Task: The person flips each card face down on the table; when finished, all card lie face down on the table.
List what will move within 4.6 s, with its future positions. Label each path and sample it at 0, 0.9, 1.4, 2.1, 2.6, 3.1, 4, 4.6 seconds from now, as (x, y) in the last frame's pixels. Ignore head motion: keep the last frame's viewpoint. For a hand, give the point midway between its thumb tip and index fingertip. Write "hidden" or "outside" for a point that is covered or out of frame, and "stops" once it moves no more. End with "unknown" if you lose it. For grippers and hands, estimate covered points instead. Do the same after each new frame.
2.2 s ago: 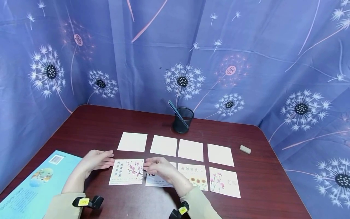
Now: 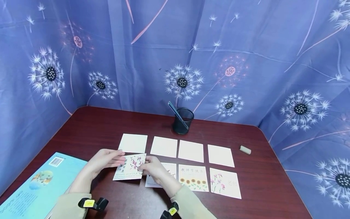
card with pink plum blossoms: (130, 167) (131, 163) (131, 161) (128, 159) (127, 162) (127, 165) (128, 169) (128, 169)
left hand: (125, 153) (133, 154) (135, 151) (132, 149) (119, 154) (116, 160) (133, 157) (150, 162)
right hand: (138, 165) (138, 156) (134, 156) (134, 157) (140, 159) (157, 156) (175, 157) (181, 164)

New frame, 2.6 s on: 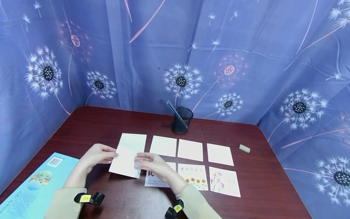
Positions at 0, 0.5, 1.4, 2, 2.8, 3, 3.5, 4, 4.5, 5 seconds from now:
card with red calligraphy: (159, 176) (159, 176) (159, 176) (159, 176) (161, 172) (162, 171) (160, 171) (161, 170) (164, 167) (163, 162)
left hand: (119, 154) (115, 160) (132, 156) (149, 161) (150, 161) (150, 161) (150, 161) (153, 160) (164, 159) (166, 152)
right hand: (139, 159) (156, 156) (175, 157) (181, 163) (180, 162) (180, 160) (171, 165) (169, 167) (170, 162) (169, 155)

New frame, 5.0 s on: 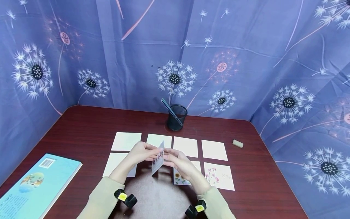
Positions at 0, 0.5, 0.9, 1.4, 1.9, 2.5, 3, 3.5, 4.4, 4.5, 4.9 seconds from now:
card with red calligraphy: (158, 159) (156, 160) (156, 160) (155, 163) (155, 165) stops
left hand: (161, 150) (160, 149) (154, 149) (147, 155) (146, 161) (146, 158) (162, 152) (175, 155) (177, 159) stops
right hand: (164, 153) (163, 153) (164, 153) (163, 156) (162, 158) (163, 159) (176, 154) (200, 154) (204, 161) stops

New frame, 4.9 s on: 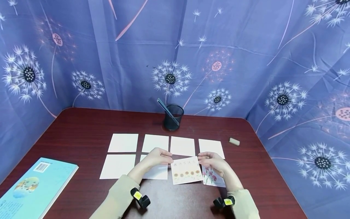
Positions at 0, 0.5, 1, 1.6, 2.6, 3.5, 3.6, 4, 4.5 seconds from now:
card with sunflowers: (186, 170) (186, 171) (185, 172) (187, 169) (188, 163) (184, 162) (184, 161) (184, 163) (184, 165)
left hand: (175, 158) (175, 159) (175, 159) (183, 163) (188, 154) (183, 150) (182, 150) (176, 154) (174, 158)
right hand: (200, 159) (196, 162) (192, 164) (193, 161) (195, 150) (191, 149) (191, 149) (195, 150) (199, 152)

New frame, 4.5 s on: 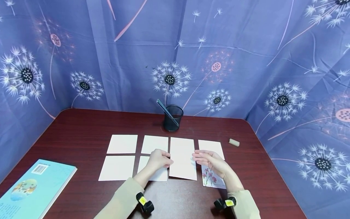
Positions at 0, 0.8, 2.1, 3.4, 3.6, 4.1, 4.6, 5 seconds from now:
left hand: (173, 160) (172, 159) (205, 166) (207, 169) (207, 168) (207, 168) (217, 168) (221, 167)
right hand: (199, 153) (195, 158) (234, 163) (227, 167) (225, 168) (222, 169) (223, 167) (223, 165)

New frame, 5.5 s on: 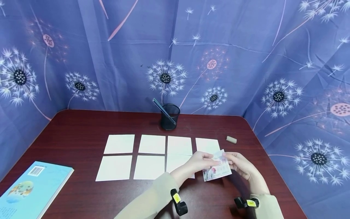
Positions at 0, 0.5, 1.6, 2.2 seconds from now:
left hand: (218, 159) (216, 154) (211, 155) (204, 160)
right hand: (221, 156) (218, 153) (216, 156) (213, 158)

